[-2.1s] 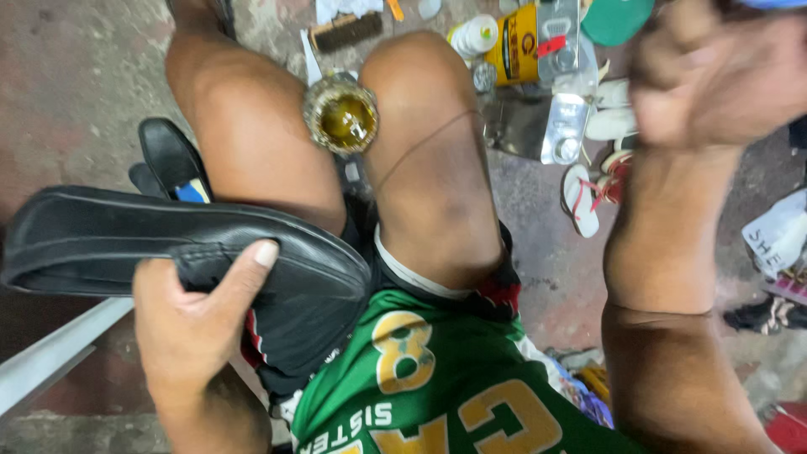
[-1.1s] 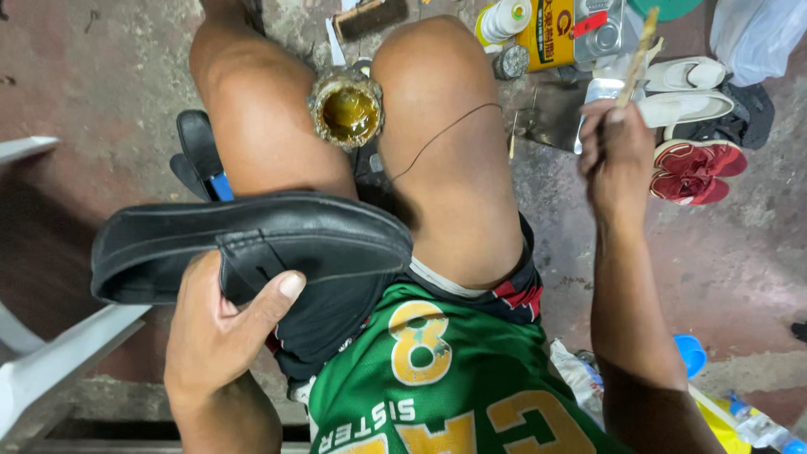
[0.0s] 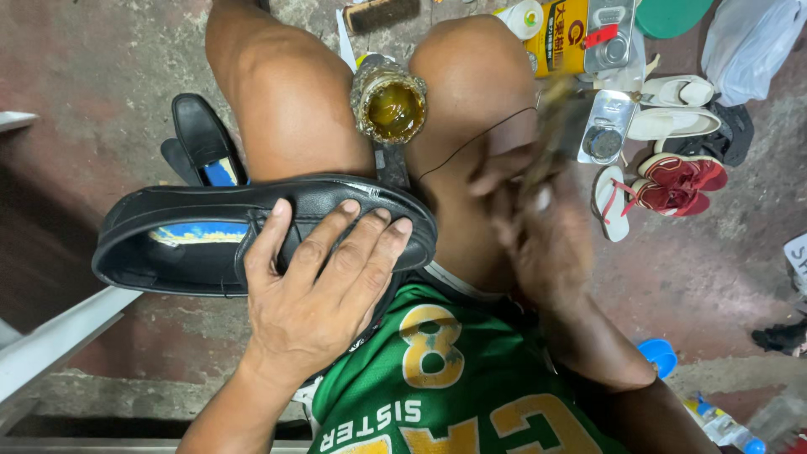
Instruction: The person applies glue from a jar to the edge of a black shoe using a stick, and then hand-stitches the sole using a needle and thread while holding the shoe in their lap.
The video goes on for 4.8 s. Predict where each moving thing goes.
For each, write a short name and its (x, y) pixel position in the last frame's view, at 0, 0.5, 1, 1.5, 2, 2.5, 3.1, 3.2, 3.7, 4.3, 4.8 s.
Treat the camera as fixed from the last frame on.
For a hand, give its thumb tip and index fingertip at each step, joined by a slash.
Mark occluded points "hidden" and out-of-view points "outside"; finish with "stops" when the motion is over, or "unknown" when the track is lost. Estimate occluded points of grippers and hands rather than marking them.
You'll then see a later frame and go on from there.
black leather loafer: (262, 236) (266, 245) (260, 255) (256, 250) (262, 243) stops
thin wooden stick: (545, 145) (675, 135) (514, 164) (443, 113) (707, 154) (564, 275) (519, 274) (503, 267) (618, 277) (593, 255) (546, 297)
left hand: (383, 257)/(401, 222) (379, 281)/(406, 237) (375, 286)/(403, 244) (376, 284)/(400, 241) (381, 276)/(405, 234) (380, 269)/(405, 225) (388, 260)/(405, 219) (387, 258)/(404, 219) (391, 257)/(405, 219) (394, 253)/(407, 216) (390, 249)/(406, 210)
right hand: (505, 202)/(497, 170) (708, 179)/(662, 95) (451, 148)/(445, 137) (419, 117)/(412, 113) (792, 157)/(731, 165) (501, 255)/(488, 231) (461, 245)/(457, 231) (455, 247)/(452, 227) (514, 244)/(508, 226) (510, 232)/(525, 223) (476, 252)/(499, 239)

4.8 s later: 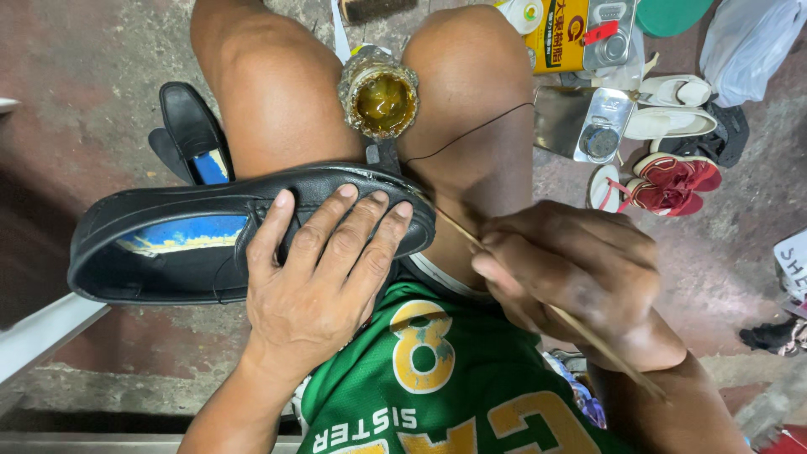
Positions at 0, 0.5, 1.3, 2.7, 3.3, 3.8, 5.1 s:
thin wooden stick: (542, 300) (537, 259) (428, 106) (509, 260) (568, 251) (416, 118) (482, 245)
left hand: (384, 245)/(400, 206) (380, 247)/(398, 207) (377, 255)/(396, 224) (377, 253)/(399, 210) (382, 254)/(394, 217) (378, 266)/(386, 256) (372, 258)/(390, 219)
right hand: (471, 252)/(495, 240) (452, 236)/(478, 217) (393, 98)/(399, 88) (454, 246)/(462, 229) (517, 236)/(504, 215) (393, 112)/(391, 102) (439, 246)/(439, 224)

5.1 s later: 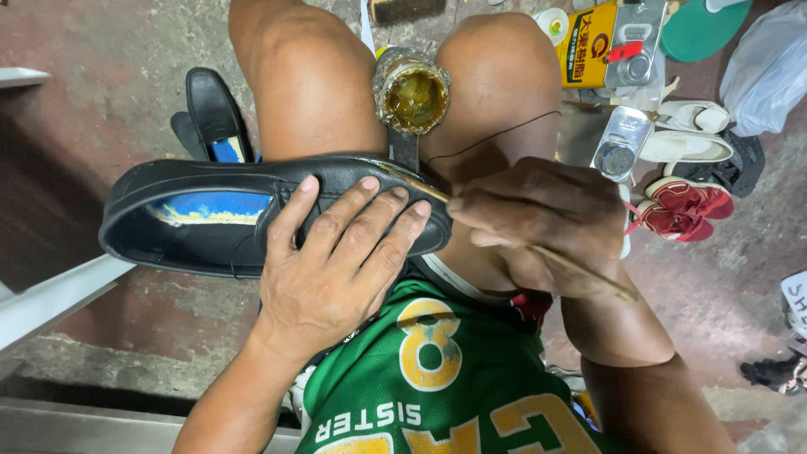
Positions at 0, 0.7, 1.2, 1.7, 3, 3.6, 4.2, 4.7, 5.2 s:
thin wooden stick: (511, 232) (542, 293) (530, 263) (559, 286) (430, 155) (422, 137) (627, 106) (518, 242) (456, 260)
left hand: (397, 244)/(419, 206) (394, 239)/(415, 205) (397, 236)/(418, 204) (396, 233)/(419, 202) (386, 246)/(409, 216) (387, 253)/(412, 221) (420, 282)/(382, 220) (411, 288)/(369, 231) (415, 268)/(382, 211)
right hand: (468, 232)/(470, 210) (482, 273)/(488, 248) (469, 251)/(475, 225) (499, 248)/(505, 229) (414, 187)/(439, 180) (407, 139)/(434, 153) (592, 109)/(591, 136) (513, 215)/(474, 186) (442, 244)/(411, 150)

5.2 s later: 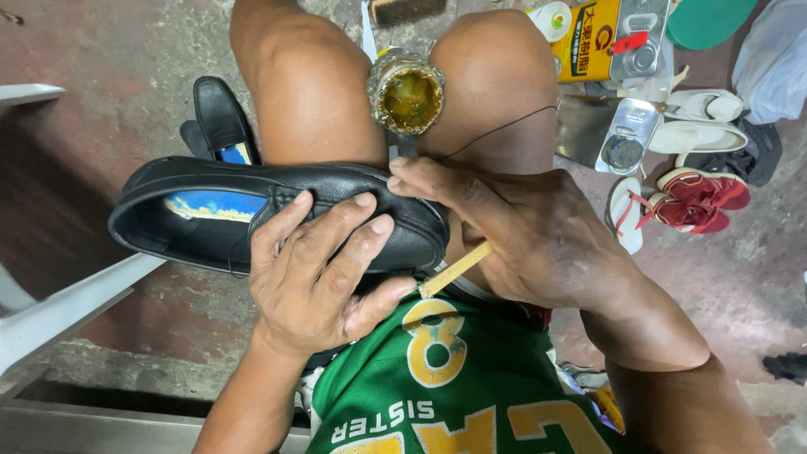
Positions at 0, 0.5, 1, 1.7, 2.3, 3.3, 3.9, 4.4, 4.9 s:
black leather loafer: (277, 217) (281, 212) (270, 218) (281, 225) (296, 224) (275, 245) (197, 280) stops
glue-crusted jar: (406, 93) (406, 93) (406, 93) (406, 93) (406, 93) (382, 117) (467, 193) (461, 215) (447, 220)
thin wooden stick: (456, 269) (593, 274) (554, 157) hidden hidden hidden hidden hidden hidden
blue-rimmed jar lid: (622, 153) (622, 153) (622, 153) (629, 149) (632, 155) (394, 116) (538, 174) (525, 196) (504, 217)
left hand: (417, 277)/(382, 222) (408, 264)/(377, 209) (305, 226)/(283, 185) (236, 283)/(218, 203) (257, 278)/(235, 186) (237, 316)/(260, 263) (482, 273)/(429, 169) (463, 269)/(440, 175) (438, 244)/(426, 184)
right hand: (444, 252)/(407, 162) (547, 234)/(515, 185) (539, 162)/(529, 179) (624, 162)/(661, 136) (615, 162)/(674, 141) (386, 169)/(361, 75) (558, 260)/(509, 116) (543, 244)/(509, 158) (507, 251)/(483, 146)

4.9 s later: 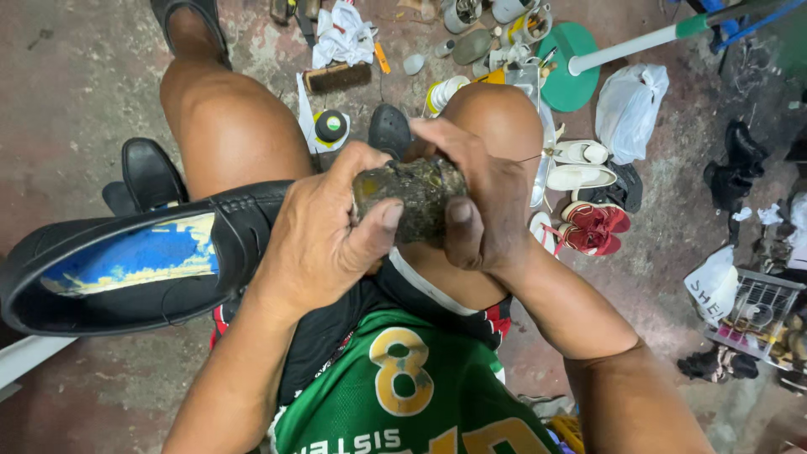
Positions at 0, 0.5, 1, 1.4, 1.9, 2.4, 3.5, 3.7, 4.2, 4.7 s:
black leather loafer: (164, 262) (164, 262) (199, 213) (172, 218) (161, 217) (187, 230) (271, 250) (301, 243) (335, 208) (360, 211)
glue-crusted jar: (406, 199) (404, 165) (577, 141) (471, 147) (473, 135) stops
blue-rimmed jar lid: (454, 189) (466, 160) (643, 138) (479, 146) (475, 132) (471, 138) stops
stitching awl: hidden hidden hidden hidden hidden (461, 188) (455, 204) (424, 215) (387, 231) (358, 264)
left hand: (402, 206)/(385, 169) (413, 187)/(379, 145) (342, 187)/(309, 111) (143, 171)/(148, 111) (145, 144)/(147, 107) (151, 145)/(144, 112) (230, 184)/(257, 138) (190, 282)/(268, 167) (279, 157)/(337, 135) (357, 173)/(387, 152)
right hand: (460, 196)/(431, 126) (462, 155)/(433, 132) (633, 163)/(590, 103) (467, 143)/(485, 134) (457, 132)/(491, 117) (461, 182)/(482, 174) (493, 209)/(442, 203) (450, 236)/(396, 211) (431, 254)/(411, 234) (410, 274)/(386, 244)

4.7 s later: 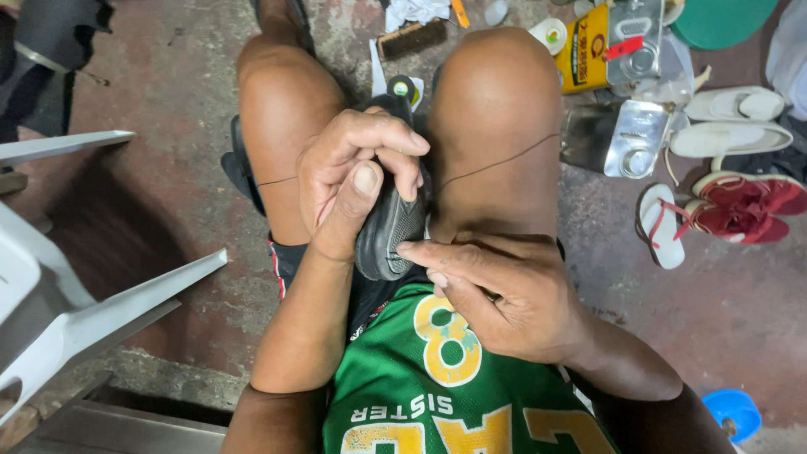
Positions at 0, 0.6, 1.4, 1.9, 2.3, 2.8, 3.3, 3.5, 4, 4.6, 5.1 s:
black leather loafer: (391, 208) (430, 177) (454, 166) (420, 156) (424, 157) (429, 151) (421, 162) (410, 166) (400, 179) stops
stitching awl: (410, 255) (467, 254) (484, 246) (489, 240) (491, 235) (493, 228) (514, 232) (516, 229) (508, 236) (523, 228) (518, 225)
left hand: (368, 176)/(413, 148) (466, 172)/(484, 160) (475, 179)/(480, 143) (461, 254)/(442, 234) (468, 247)/(449, 227) (479, 238)/(453, 221) (386, 175)/(366, 163) (351, 156)/(349, 160) (350, 221)/(408, 191) (486, 237)/(482, 216) (492, 231)/(483, 213)
right hand: (441, 276)/(412, 245) (497, 269)/(474, 237) (501, 244)/(490, 235) (507, 234)/(495, 229) (509, 235)/(498, 227) (503, 234)/(501, 223) (532, 230)/(517, 221) (535, 230)/(514, 220) (543, 241)/(505, 225) (564, 257)/(537, 221) (553, 250)/(534, 225)

